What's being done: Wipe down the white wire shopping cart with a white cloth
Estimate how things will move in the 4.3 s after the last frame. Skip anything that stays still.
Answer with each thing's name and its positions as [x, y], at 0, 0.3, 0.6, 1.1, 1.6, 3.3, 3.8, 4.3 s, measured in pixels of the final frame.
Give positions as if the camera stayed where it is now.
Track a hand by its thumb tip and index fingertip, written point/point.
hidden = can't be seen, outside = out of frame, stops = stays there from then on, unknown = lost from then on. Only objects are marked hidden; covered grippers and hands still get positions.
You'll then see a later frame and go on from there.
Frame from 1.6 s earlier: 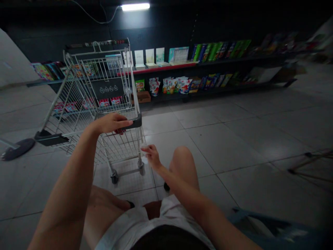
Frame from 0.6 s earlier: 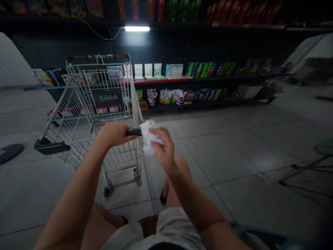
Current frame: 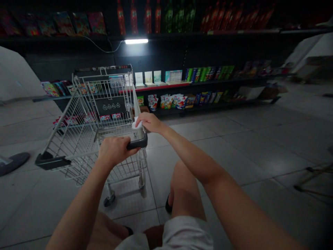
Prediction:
white wire shopping cart: [101, 131] [100, 130] [103, 128] [102, 129] [103, 128] [105, 123] stops
white cloth: [137, 125] [132, 137] [126, 111] [122, 155] [115, 170] [129, 156] [126, 167] [132, 157]
left hand: [140, 147]/[127, 146] [125, 159]/[110, 158] [117, 145]/[109, 156] [115, 146]/[112, 155] [116, 144]/[115, 151] [119, 142]/[125, 135] stops
right hand: [143, 121]/[135, 127] [141, 141]/[128, 144] [130, 117]/[120, 111] [123, 163]/[116, 153] [117, 179]/[113, 166] [130, 160]/[129, 150] [127, 172]/[127, 161] [130, 165]/[127, 158]

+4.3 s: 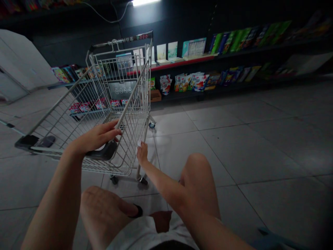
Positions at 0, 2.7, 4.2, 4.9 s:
white wire shopping cart: [106, 110] [97, 119] [117, 113] [122, 107]
white cloth: [139, 147] [125, 116] [127, 95] [131, 131]
left hand: [120, 132]/[128, 124] [115, 156]/[99, 163] [106, 143]/[103, 136] [108, 123]/[104, 128]
right hand: [137, 154]/[134, 147] [110, 105]/[114, 106] [132, 102]/[125, 96] [132, 134]/[128, 126]

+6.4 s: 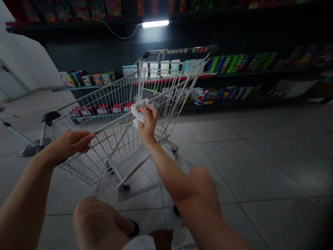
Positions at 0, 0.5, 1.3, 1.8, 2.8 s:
white wire shopping cart: [130, 117] [128, 122] [123, 130] [125, 129] [106, 143]
white cloth: [139, 112] [146, 124] [159, 100] [175, 93] [113, 127]
left hand: [93, 137]/[86, 146] [94, 134]/[91, 139] [119, 125]/[111, 133] [116, 127]/[109, 134] [20, 161]/[14, 177]
right hand: [139, 121]/[134, 113] [144, 132]/[138, 125] [161, 103]/[152, 97] [183, 93]/[173, 90] [123, 129]/[110, 122]

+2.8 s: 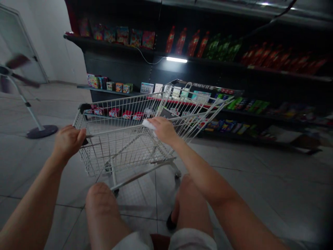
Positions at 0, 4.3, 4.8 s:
left hand: [86, 130]/[78, 141] [169, 135]/[157, 132] [161, 134]/[144, 135]

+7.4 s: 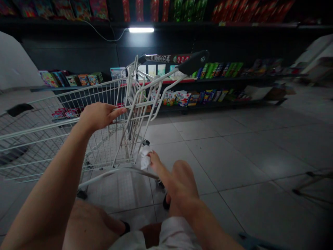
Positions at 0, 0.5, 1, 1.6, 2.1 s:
white wire shopping cart: [96, 126] [94, 130] [91, 132] [83, 134] [80, 134]
white cloth: [145, 158] [167, 137] [203, 103] [149, 69] [187, 139]
left hand: [125, 110]/[117, 115] [122, 113]/[114, 118] [121, 114]/[113, 119] [118, 117]/[112, 119] [107, 123]/[102, 128]

